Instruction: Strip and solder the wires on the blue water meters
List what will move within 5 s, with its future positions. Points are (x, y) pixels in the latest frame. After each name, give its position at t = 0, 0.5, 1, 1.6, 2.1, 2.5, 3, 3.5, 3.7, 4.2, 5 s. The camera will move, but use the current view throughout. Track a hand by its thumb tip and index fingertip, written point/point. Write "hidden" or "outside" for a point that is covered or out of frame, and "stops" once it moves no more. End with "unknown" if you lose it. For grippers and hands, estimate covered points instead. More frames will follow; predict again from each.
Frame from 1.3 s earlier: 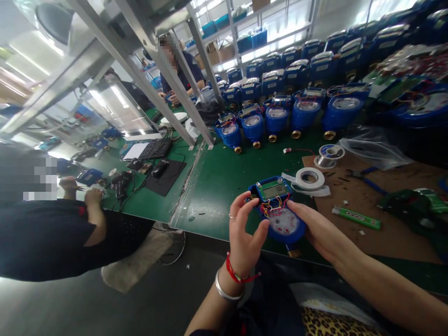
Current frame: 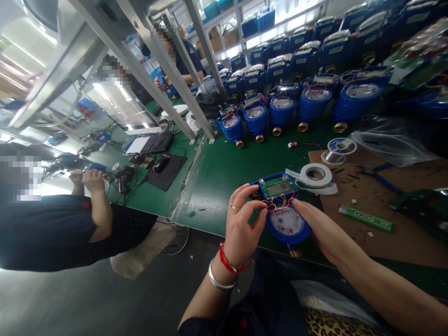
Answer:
blue water meter: (281, 210) (283, 211) (283, 211) (283, 213) (291, 211) (294, 208) (299, 212) (294, 213) (291, 216) (287, 215) (286, 211)
green and black wire stripper: (422, 208) (422, 208) (422, 208) (422, 208) (422, 208) (422, 208) (445, 219) (377, 233) (334, 229) (329, 228) (328, 231)
left hand: (263, 210)/(267, 207) (269, 206)/(272, 208) (266, 201)/(270, 204) (269, 207)/(269, 201) (283, 212)/(290, 212) (284, 209)/(288, 210) (286, 208)/(289, 209) (284, 206)/(288, 208) (282, 207)/(288, 209) (278, 207)/(281, 209) (276, 207)/(280, 210)
right hand: (290, 200)/(282, 200) (290, 200)/(281, 202) (291, 200)/(287, 199) (285, 210)/(282, 213) (311, 210)/(305, 210) (437, 236)/outside outside (373, 271)/(328, 242) (359, 270)/(316, 241) (339, 253)/(311, 250) (327, 255)/(309, 256)

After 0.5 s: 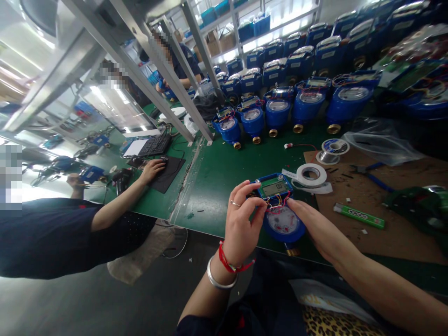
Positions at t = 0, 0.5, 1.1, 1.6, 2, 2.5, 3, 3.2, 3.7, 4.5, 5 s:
blue water meter: (279, 210) (279, 211) (279, 212) (286, 209) (289, 207) (294, 211) (289, 211) (287, 214) (283, 213) stops
green and black wire stripper: (416, 205) (416, 205) (416, 205) (416, 205) (416, 205) (434, 215) (369, 230) (328, 227) (323, 226) (322, 229) (330, 224)
left hand: (265, 206)/(269, 207) (263, 201)/(266, 204) (265, 206)/(266, 200) (279, 211)/(285, 211) (280, 208)/(284, 209) (282, 207)/(285, 208) (279, 205)/(284, 207) (278, 206)/(284, 208) (274, 206)/(277, 208) (272, 206)/(275, 209) (268, 202)/(270, 205)
right hand: (286, 199)/(278, 201) (287, 200)/(283, 199) (281, 209)/(278, 212) (305, 208)/(299, 208) (427, 232)/outside outside (365, 266)/(323, 239) (351, 265)/(310, 239) (332, 249)/(306, 247) (320, 251)/(305, 253) (337, 257)/(305, 241)

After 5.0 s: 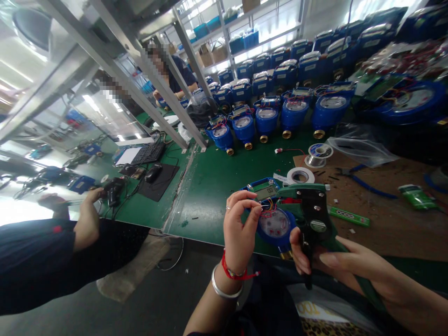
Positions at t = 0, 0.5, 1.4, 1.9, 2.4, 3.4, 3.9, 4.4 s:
blue water meter: (271, 214) (271, 213) (269, 214) (268, 215) (267, 214) (270, 223) (268, 215) (269, 217)
green and black wire stripper: (316, 225) (322, 221) (308, 199) (290, 195) (274, 171) (250, 198) (270, 178) (286, 201)
left hand: (258, 207)/(261, 209) (252, 208)/(252, 201) (255, 205)/(259, 209) (255, 210)/(256, 212) (252, 210)/(254, 211) (257, 210)/(258, 201) (253, 208)/(257, 208) (253, 208)/(257, 209)
right hand: (322, 257)/(294, 243) (324, 248)/(296, 235) (309, 222)/(294, 214) (297, 214)/(285, 208) (268, 196)/(267, 194) (262, 205)/(250, 197) (270, 203)/(272, 200) (293, 217)/(296, 228)

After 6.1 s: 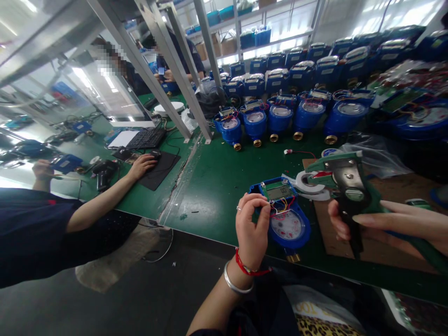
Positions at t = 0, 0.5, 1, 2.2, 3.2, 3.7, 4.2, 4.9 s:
blue water meter: (283, 215) (293, 214) (288, 215) (284, 222) stops
green and black wire stripper: (353, 194) (386, 203) (379, 204) (389, 209) stops
left hand: (267, 206)/(270, 209) (269, 209)/(266, 200) (255, 187)/(259, 181) (192, 214)/(193, 209) (267, 200)/(264, 197) (274, 203)/(272, 201) stops
right hand: (345, 212)/(331, 215) (386, 216)/(392, 210) (376, 219)/(371, 201) (313, 202)/(304, 188) (289, 216)/(285, 213) (288, 213)/(284, 211) stops

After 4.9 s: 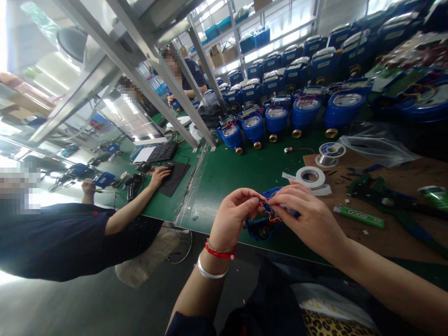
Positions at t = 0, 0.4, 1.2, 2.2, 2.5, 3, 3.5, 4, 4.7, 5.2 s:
left hand: (261, 199)/(261, 198) (261, 198)/(261, 198) (267, 204)/(264, 202) (265, 205)/(265, 207) (261, 202)/(262, 207) (272, 203)/(266, 189) (275, 202)/(275, 202) (273, 199)/(273, 202) (270, 197)/(269, 201) (266, 209)/(258, 196)
right hand: (274, 206)/(271, 206) (275, 206)/(271, 205) (273, 206)/(272, 201) (270, 207)/(268, 209) (273, 207)/(267, 208) (273, 200)/(272, 203) (275, 194)/(276, 200) (292, 186)/(289, 189) (298, 191)/(298, 193) (432, 217)/(420, 209)

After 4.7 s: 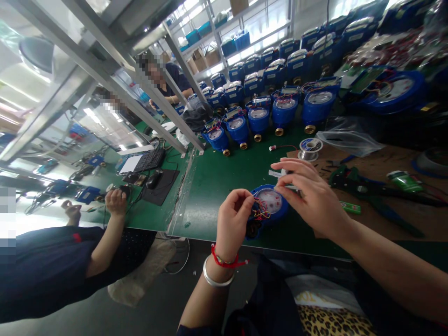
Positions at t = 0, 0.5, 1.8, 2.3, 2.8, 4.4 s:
blue-handled cutting pliers: (342, 164) (342, 164) (347, 165) (361, 166) (387, 125) hidden
left hand: (254, 197)/(254, 200) (251, 208)/(243, 197) (263, 217)/(267, 214) (262, 217)/(267, 217) (262, 215)/(266, 217) (261, 214)/(264, 215)
right hand: (279, 188)/(279, 190) (397, 199)/(388, 193) (347, 169)/(357, 169) (353, 168)/(357, 164) (419, 123)/(375, 110) unknown

